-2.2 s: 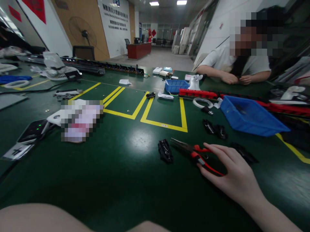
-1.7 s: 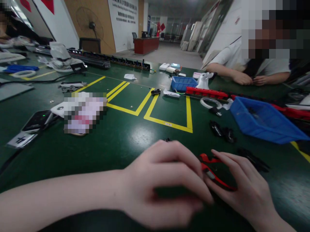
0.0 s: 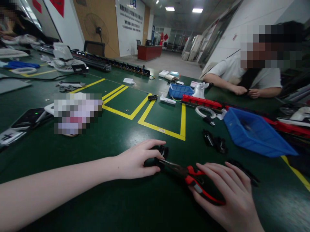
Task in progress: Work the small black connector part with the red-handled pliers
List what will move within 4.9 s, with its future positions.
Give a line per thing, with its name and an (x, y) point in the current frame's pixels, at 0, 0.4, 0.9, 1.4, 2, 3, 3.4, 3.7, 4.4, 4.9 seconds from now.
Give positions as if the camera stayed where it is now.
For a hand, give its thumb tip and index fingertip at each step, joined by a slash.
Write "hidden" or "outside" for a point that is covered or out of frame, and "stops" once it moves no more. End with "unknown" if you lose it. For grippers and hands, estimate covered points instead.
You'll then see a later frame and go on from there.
red-handled needle-nose pliers: (189, 175) (188, 176) (187, 179) (187, 185) (188, 188) (189, 189) (189, 189) (189, 187) (190, 184) (189, 181)
small black connector part: (157, 158) (157, 159) (156, 163) (156, 168) (155, 173) (155, 174) (152, 174) (152, 173) (153, 171) (153, 170)
left hand: (157, 170)/(164, 164) (158, 174)/(165, 159) (158, 179)/(170, 150) (156, 184)/(172, 154) (158, 196)/(168, 160) (159, 197)/(168, 160) (161, 200)/(156, 166) (161, 196)/(156, 168) (161, 189)/(155, 168) (159, 187)/(154, 168)
right hand: (197, 182)/(196, 166) (196, 183)/(196, 166) (195, 185)/(194, 169) (195, 193)/(193, 174) (194, 196)/(193, 176) (196, 198)/(192, 177) (196, 198)/(193, 177) (196, 196)/(193, 176) (195, 192)/(193, 173) (195, 188)/(194, 169)

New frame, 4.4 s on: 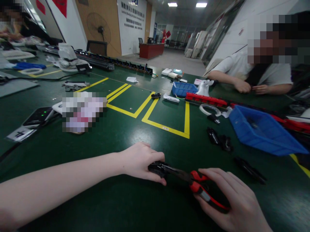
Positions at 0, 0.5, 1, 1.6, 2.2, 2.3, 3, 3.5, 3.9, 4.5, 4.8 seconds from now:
red-handled needle-nose pliers: (195, 181) (194, 178) (194, 178) (192, 177) (196, 172) (196, 172) (195, 177) stops
left hand: (166, 185)/(160, 165) (164, 183)/(159, 165) (167, 185)/(159, 166) (166, 185)/(164, 161) (166, 179)/(169, 164) (165, 179)/(169, 164) (163, 178)/(170, 168) (165, 183)/(171, 168) (166, 185)/(171, 168) (169, 185)/(171, 167) (168, 183)/(171, 165)
right hand: (201, 190)/(198, 170) (200, 186)/(200, 167) (201, 184)/(200, 167) (196, 187)/(194, 166) (207, 179)/(198, 159) (207, 179)/(198, 160) (202, 183)/(197, 166) (202, 182)/(198, 166) (204, 181)/(197, 165) (203, 181)/(199, 166) (203, 181)/(200, 166)

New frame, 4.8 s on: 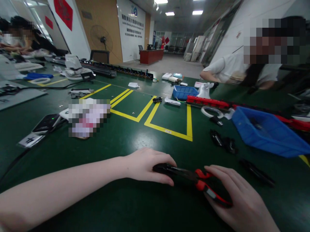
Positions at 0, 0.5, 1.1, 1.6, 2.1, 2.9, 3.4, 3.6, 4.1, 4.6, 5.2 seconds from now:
left hand: (173, 187)/(175, 169) (172, 188)/(177, 167) (171, 184)/(177, 166) (172, 189)/(175, 169) (173, 191)/(175, 171) (172, 190)/(178, 169) (173, 186)/(174, 163) (173, 187)/(167, 167) (172, 187)/(164, 166) (171, 187)/(164, 166) (174, 190)/(163, 171)
right hand: (208, 185)/(205, 169) (208, 186)/(204, 170) (208, 189)/(204, 172) (207, 188)/(201, 166) (209, 184)/(204, 167) (208, 189)/(203, 172) (206, 187)/(204, 171) (202, 189)/(203, 171) stops

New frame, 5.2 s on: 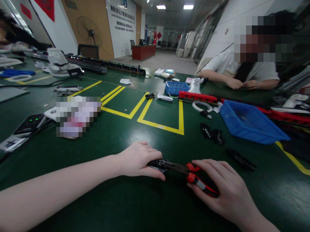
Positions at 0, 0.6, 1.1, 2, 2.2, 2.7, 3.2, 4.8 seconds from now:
red-handled needle-nose pliers: (191, 173) (191, 170) (191, 170) (193, 168) (192, 169) (192, 168) (192, 168) (187, 164)
left hand: (167, 181)/(156, 165) (167, 177)/(156, 164) (166, 176)/(155, 164) (166, 176)/(161, 159) (166, 175)/(163, 158) (165, 173)/(163, 156) stops
right hand: (192, 179)/(192, 162) (194, 175)/(195, 158) (194, 176)/(194, 158) (196, 172)/(196, 156) stops

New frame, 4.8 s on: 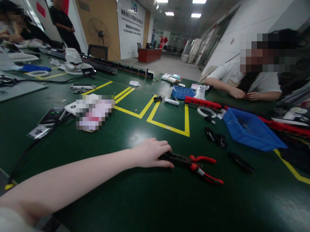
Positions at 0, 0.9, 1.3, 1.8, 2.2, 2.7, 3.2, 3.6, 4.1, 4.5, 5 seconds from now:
red-handled needle-nose pliers: (194, 163) (194, 163) (194, 163) (198, 164) (199, 168) (199, 170) stops
left hand: (173, 168)/(169, 154) (173, 169)/(169, 153) (174, 170)/(169, 155) (177, 170)/(173, 155) (177, 171)/(172, 157) (176, 173)/(172, 158) (176, 175)/(172, 161) (176, 176)/(173, 160) (174, 176)/(174, 159) (175, 176)/(172, 161) (174, 177)/(173, 161)

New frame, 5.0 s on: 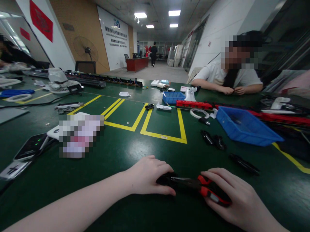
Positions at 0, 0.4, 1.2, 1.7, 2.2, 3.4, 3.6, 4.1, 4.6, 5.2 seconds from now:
red-handled needle-nose pliers: (203, 185) (203, 185) (203, 182) (203, 185) (203, 185) (208, 179) (209, 176) (218, 169) (216, 185) (207, 202)
left hand: (176, 198)/(172, 176) (177, 199)/(172, 177) (178, 194)/(171, 178) (176, 198)/(174, 175) (176, 195)/(176, 172) (172, 192)/(176, 175) (172, 193)/(176, 175) (172, 189)/(179, 174) (168, 179)/(179, 173) (170, 195)/(175, 182)
right hand: (209, 189)/(201, 173) (209, 189)/(201, 172) (211, 183)/(203, 168) (207, 188)/(203, 172) (207, 189)/(202, 174) (208, 181)/(211, 172) (215, 179)/(211, 167) (217, 174)/(212, 163) (205, 185)/(200, 175) (196, 211)/(195, 178)

